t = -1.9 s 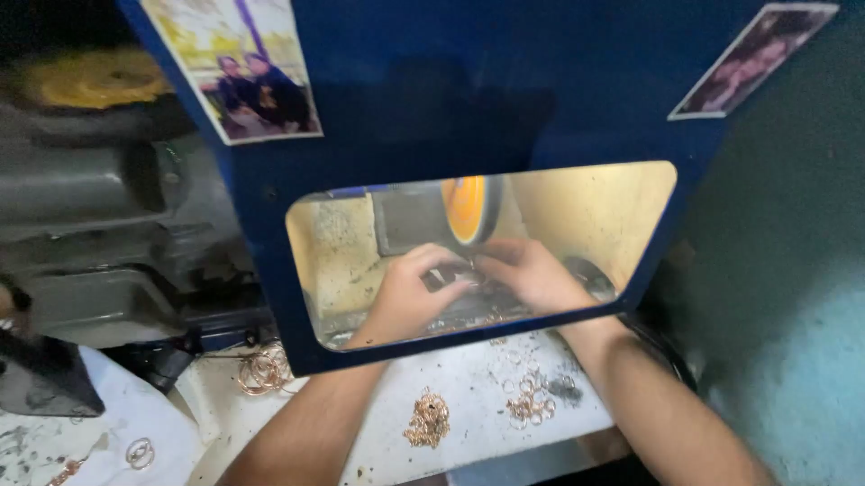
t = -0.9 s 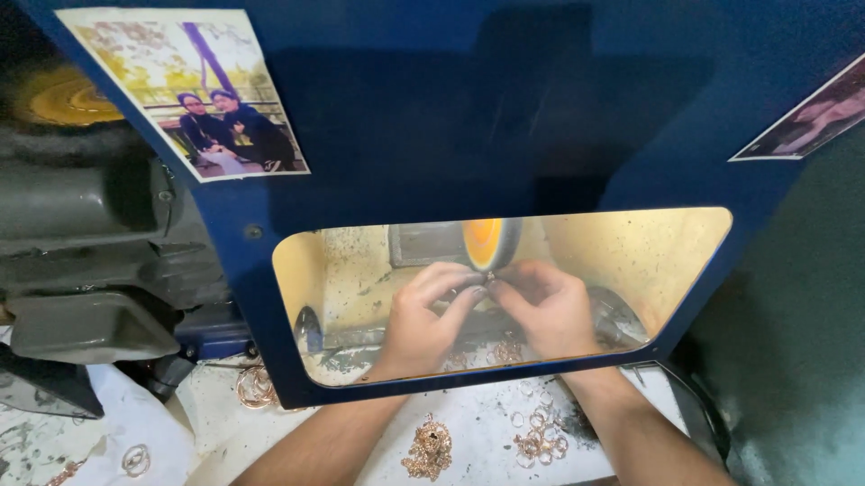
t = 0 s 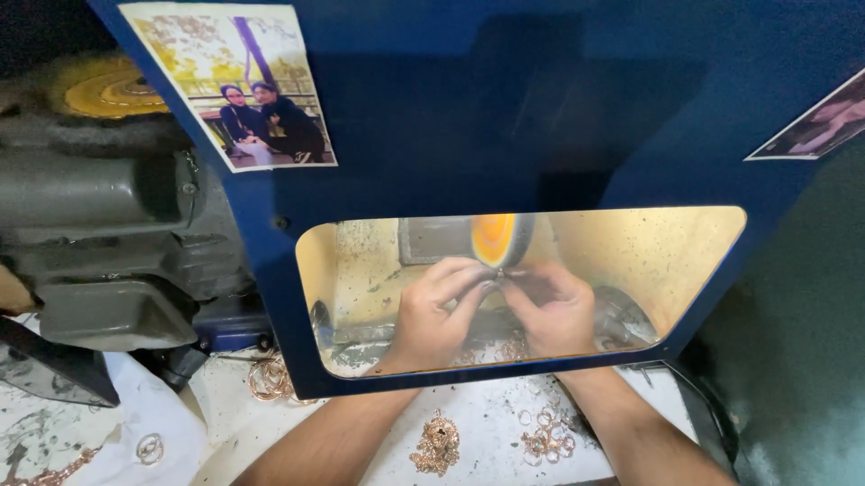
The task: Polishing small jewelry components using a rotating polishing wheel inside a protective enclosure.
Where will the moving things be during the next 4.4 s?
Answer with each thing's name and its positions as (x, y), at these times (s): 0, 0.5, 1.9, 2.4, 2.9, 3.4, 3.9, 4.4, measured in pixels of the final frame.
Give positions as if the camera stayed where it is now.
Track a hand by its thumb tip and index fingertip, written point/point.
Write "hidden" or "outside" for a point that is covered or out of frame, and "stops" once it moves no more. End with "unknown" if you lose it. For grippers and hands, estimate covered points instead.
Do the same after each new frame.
small rose-gold ring: (500, 274) (510, 277) (502, 274) (499, 273) (500, 276) (506, 302) hidden hidden
left hand: (491, 280)/(499, 274) (499, 282)/(508, 278) (492, 282)/(498, 276) (490, 277)/(495, 272) (493, 283)/(499, 275) (476, 271)/(477, 280) (463, 260)/(463, 280) (464, 267)/(468, 285)
right hand: (497, 282)/(513, 270) (504, 285)/(517, 279) (497, 277)/(511, 275) (498, 274)/(507, 268) (502, 279)/(510, 272) (509, 306)/(517, 300) (547, 354)/(550, 346) (604, 431)/(595, 406)

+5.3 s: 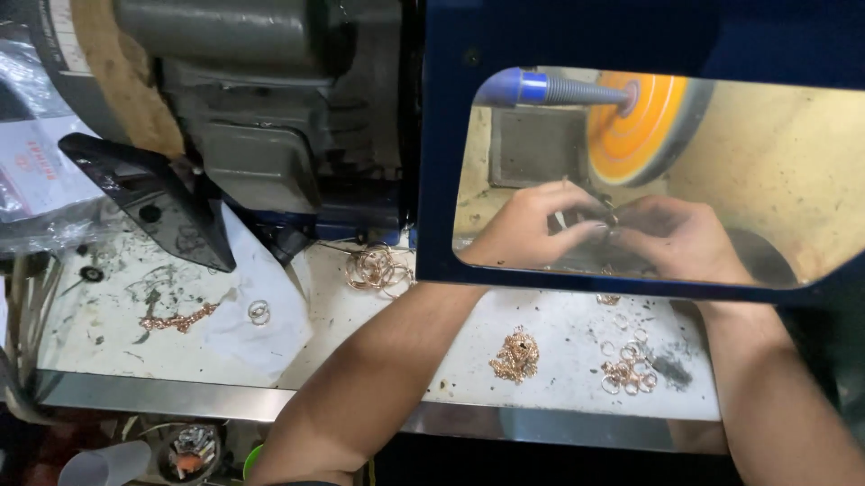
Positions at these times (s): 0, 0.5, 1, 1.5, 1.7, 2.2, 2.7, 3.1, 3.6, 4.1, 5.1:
small rose-gold ring: (611, 223) (603, 228) (616, 202) (623, 206) (612, 203) (618, 203) (616, 211) (622, 210) (617, 199) stops
left hand: (602, 230)/(609, 219) (603, 227)/(603, 218) (611, 213)/(616, 205) (620, 212)/(631, 207) (612, 206)/(622, 201) (621, 208)/(629, 205) (610, 218)/(611, 216) (609, 211)/(618, 204) (608, 205)/(617, 199) (610, 206)/(620, 197) (613, 206)/(625, 197)
right hand: (608, 234)/(613, 223) (599, 238)/(609, 224) (605, 209)/(624, 198) (613, 213)/(629, 203) (602, 216)/(621, 202) (607, 212)/(630, 202) (605, 234)/(623, 226) (612, 222)/(629, 214) (614, 197)/(625, 195) (611, 204)/(624, 197) (613, 207)/(623, 201)

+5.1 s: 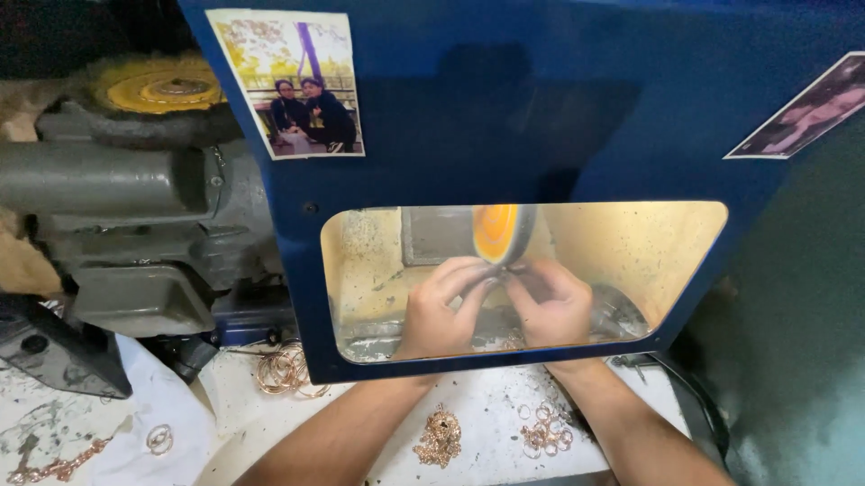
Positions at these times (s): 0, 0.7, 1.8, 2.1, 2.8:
left hand: (493, 277)/(500, 269) (498, 293)/(497, 285) outside/(411, 485) outside/(379, 479) (303, 455)/(321, 432)
right hand: (501, 274)/(507, 268) (502, 293)/(506, 278) (559, 355)/(564, 339) (472, 472)/(412, 452) (449, 428)/(432, 420)

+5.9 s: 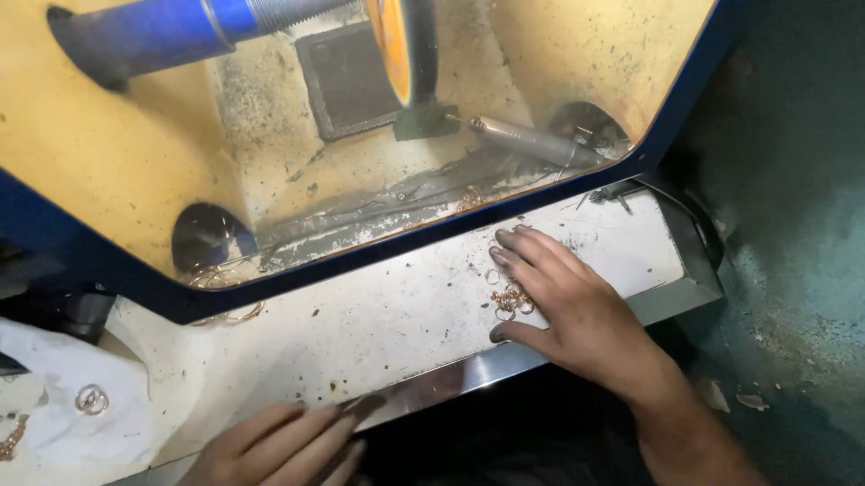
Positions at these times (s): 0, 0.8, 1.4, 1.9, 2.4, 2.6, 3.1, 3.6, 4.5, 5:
pile of rose-gold rings: (511, 298) (502, 304) (493, 300) (502, 302) stops
small rose-gold ring: hidden hidden hidden (490, 298) (428, 129) (423, 130) (426, 128) (435, 130) (424, 140) (424, 140)
left hand: (351, 452)/(365, 442) (465, 320)/(483, 302) (465, 324)/(468, 308) (464, 318)/(468, 301) (423, 135)/(416, 124) (423, 132)/(415, 131) (418, 140)/(415, 127) (420, 145)/(419, 128) (424, 152)/(420, 138) (429, 144)/(426, 134)
right hand: (494, 334)/(493, 257) (516, 317)/(508, 284) (512, 324)/(513, 318) (504, 316)/(500, 310) (422, 124)/(440, 98) (421, 148)/(426, 115) (421, 142)/(432, 128) (443, 158)/(458, 123) (430, 183)/(436, 151) (426, 155)/(431, 142)

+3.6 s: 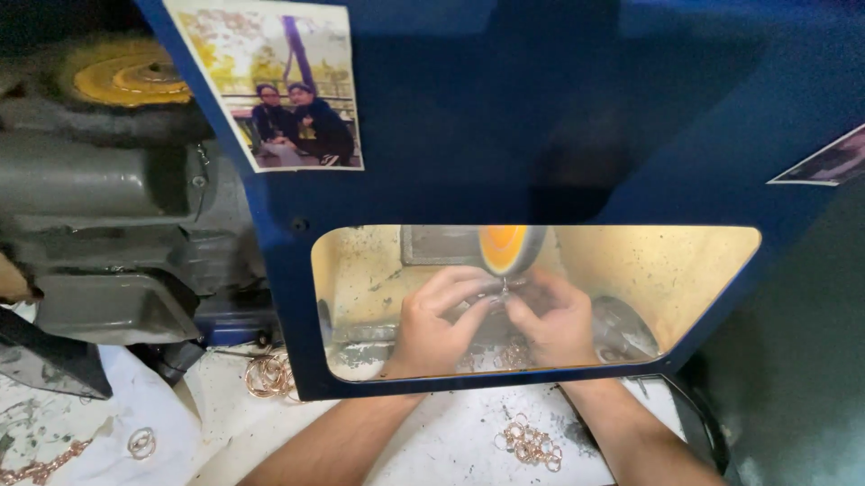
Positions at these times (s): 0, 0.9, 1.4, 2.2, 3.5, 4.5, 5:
small rose-gold ring: (504, 285) (498, 292) (499, 293) (505, 286) (492, 281) (503, 284) (488, 269)
left hand: (497, 296)/(501, 285) (498, 302)/(499, 292) (501, 296)/(498, 287) (500, 293)/(498, 289) (491, 288)/(487, 274) (494, 285)/(495, 284) (490, 280)/(490, 270)
right hand: (500, 304)/(516, 280) (490, 323)/(504, 302) (500, 304)/(507, 298) (496, 290)/(512, 283) (492, 285)/(494, 269) (503, 291)/(508, 282) (489, 274)/(491, 276)

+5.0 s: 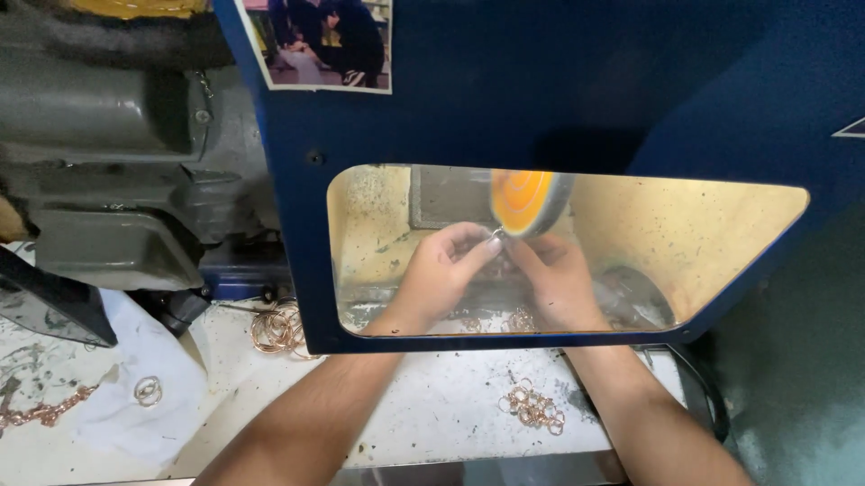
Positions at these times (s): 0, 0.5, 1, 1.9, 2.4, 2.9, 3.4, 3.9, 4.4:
small rose-gold ring: (499, 234) (513, 242) (536, 295) hidden hidden hidden hidden hidden hidden
small rose-gold ring: hidden hidden hidden hidden (537, 398) (564, 385) (499, 249) (511, 245) (517, 246)
left hand: (501, 245)/(500, 235) (509, 248)/(513, 242) (501, 252)/(499, 259) (505, 256)/(504, 264) (505, 258)/(502, 269) (507, 263)/(508, 269) (498, 246)/(493, 233) (505, 250)/(509, 242) (510, 255)/(517, 248)
right hand: (499, 239)/(500, 242) (510, 246)/(510, 242) (545, 296)/(548, 283) (530, 434)/(544, 412) (544, 410)/(545, 396) (569, 381)/(558, 376) (494, 261)/(503, 243) (514, 253)/(524, 245) (513, 258)/(527, 247)

